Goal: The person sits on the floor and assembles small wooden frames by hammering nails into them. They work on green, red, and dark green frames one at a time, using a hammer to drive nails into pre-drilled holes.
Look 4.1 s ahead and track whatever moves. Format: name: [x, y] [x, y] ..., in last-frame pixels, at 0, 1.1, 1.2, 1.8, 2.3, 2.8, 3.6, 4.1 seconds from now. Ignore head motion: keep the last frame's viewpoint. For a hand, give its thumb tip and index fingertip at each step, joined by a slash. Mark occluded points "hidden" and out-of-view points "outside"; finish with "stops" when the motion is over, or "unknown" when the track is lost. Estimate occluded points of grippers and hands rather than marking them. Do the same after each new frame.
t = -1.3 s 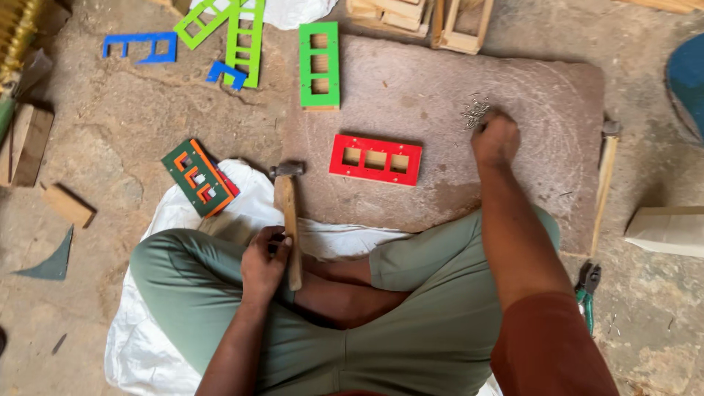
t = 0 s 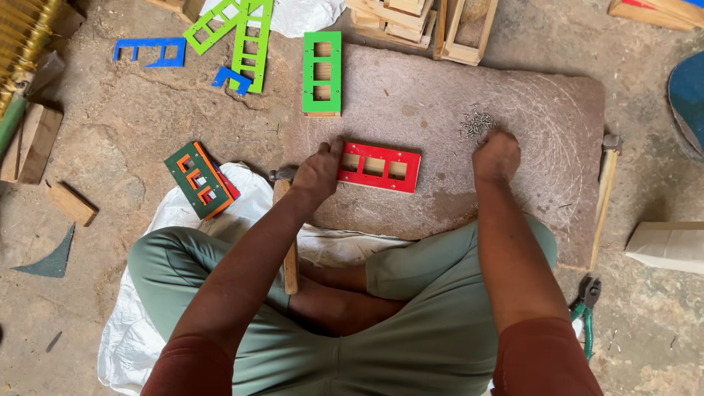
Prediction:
red three-window panel: [375, 166] [370, 155] [369, 155] [371, 161] [195, 144] [192, 155] [188, 166] [188, 166]
dark green three-window panel: [196, 180] [196, 180] [196, 180] [196, 180] [196, 180] [196, 180] [374, 173] [381, 158]
left hand: [326, 174]/[335, 136] [337, 180]/[327, 133] [339, 181]/[328, 134] [333, 176]/[329, 142] [229, 166]/[203, 186] [238, 188]/[185, 188] [339, 203]/[353, 141] [337, 176]/[369, 128]
right hand: [488, 144]/[488, 140] [417, 172]/[421, 166] [421, 165]/[421, 163] [422, 169]/[426, 168] [434, 154]/[435, 154] [428, 157]/[432, 157] [432, 150]/[434, 153] [427, 156]/[429, 159]

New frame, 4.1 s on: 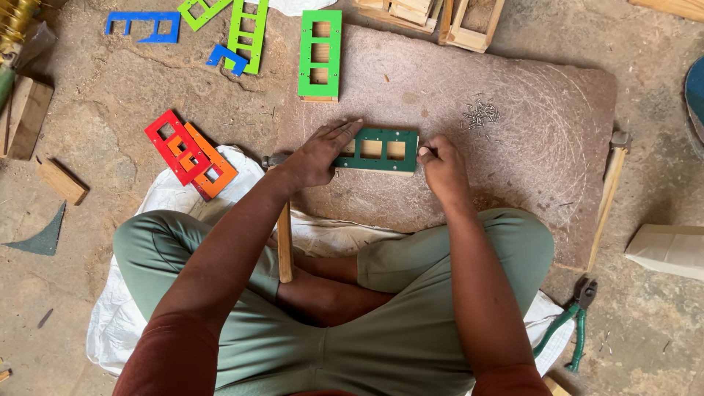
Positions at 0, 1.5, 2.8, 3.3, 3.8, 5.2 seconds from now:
dark green three-window panel: [373, 148] [369, 160] [354, 157] [354, 157] [357, 157] [362, 156]
left hand: [328, 165]/[362, 116] [328, 181]/[328, 140] [323, 175]/[326, 138] [323, 174]/[324, 136] [328, 179]/[324, 130] [328, 170]/[327, 118]
right hand: [421, 147]/[423, 150] [418, 150]/[420, 151] [341, 175]/[339, 171] [362, 183]/[361, 180] [400, 177]/[411, 123] [401, 189]/[420, 120]

